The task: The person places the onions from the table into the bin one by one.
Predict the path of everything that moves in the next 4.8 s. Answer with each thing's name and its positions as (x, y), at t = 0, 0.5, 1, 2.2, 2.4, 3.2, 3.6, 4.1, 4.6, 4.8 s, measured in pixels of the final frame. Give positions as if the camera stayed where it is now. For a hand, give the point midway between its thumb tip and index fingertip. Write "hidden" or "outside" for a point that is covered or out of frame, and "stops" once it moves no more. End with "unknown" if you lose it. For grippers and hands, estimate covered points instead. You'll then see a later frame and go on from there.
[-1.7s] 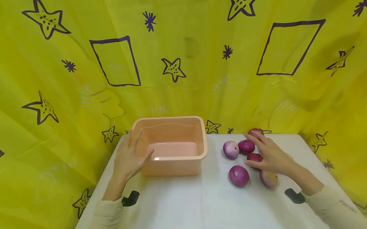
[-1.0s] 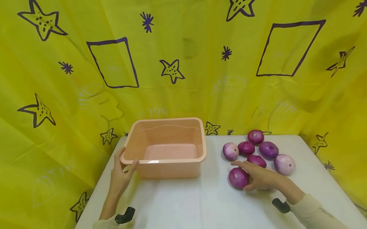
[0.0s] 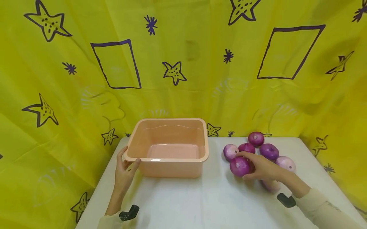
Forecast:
round magenta onion: (240, 166) (246, 135) (244, 121) (177, 120) (174, 121) (152, 155) stops
right hand: (242, 167) (250, 136) (247, 123) (179, 121) (176, 122) (190, 118) (224, 130) (261, 157) (271, 179) (271, 182)

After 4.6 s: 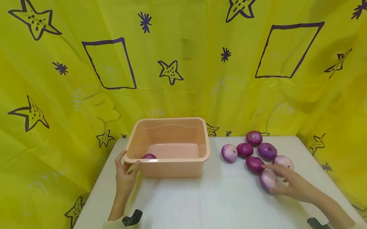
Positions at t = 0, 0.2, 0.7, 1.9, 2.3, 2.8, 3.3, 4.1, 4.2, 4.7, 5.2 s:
white and purple onion: (268, 181) (269, 183) (268, 182) (258, 122) (234, 116) (192, 117) (171, 120) (154, 145) stops
right hand: (269, 179) (270, 182) (268, 181) (258, 122) (234, 116) (192, 117) (170, 121) (174, 119) (177, 119) (205, 120) (246, 130)

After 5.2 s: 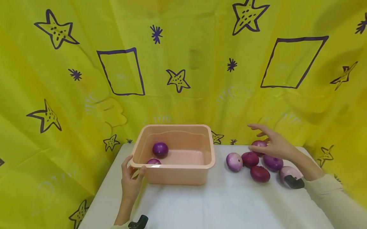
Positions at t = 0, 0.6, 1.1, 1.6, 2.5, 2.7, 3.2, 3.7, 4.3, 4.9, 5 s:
large pale pink and purple onion: (290, 176) (290, 176) (290, 176) (290, 176) (290, 177) (290, 177) (291, 175) (288, 163) (279, 146) (264, 135) (260, 133)
right hand: (252, 137) (280, 152) (287, 157) (294, 172) (293, 176) (293, 175) (292, 175) (288, 163) (279, 145) (264, 134) (261, 132)

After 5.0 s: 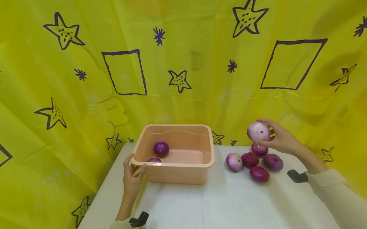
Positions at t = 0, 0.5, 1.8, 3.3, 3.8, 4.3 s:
large pale pink and purple onion: (259, 132) (239, 125) (213, 123) (190, 154) stops
right hand: (260, 133) (239, 125) (214, 124) (182, 133) (187, 131) (197, 130)

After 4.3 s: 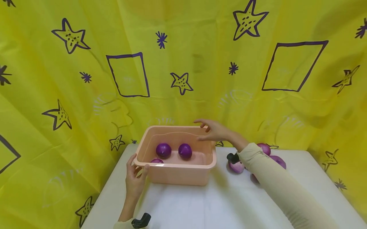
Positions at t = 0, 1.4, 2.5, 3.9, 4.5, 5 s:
flattish violet onion: (278, 162) (278, 162) (276, 164) (276, 163) (264, 147) (253, 132)
right hand: (198, 131) (256, 151) (277, 164) (277, 163) (266, 146) (255, 133)

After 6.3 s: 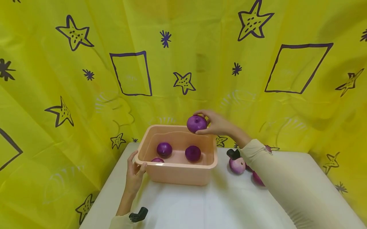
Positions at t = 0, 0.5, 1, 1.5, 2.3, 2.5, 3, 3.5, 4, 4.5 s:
flattish violet onion: (197, 124) (182, 131) (181, 158) stops
right hand: (198, 125) (182, 131) (179, 134) (187, 130) (227, 133) (240, 138) (261, 154) (265, 168) (266, 178) (265, 179)

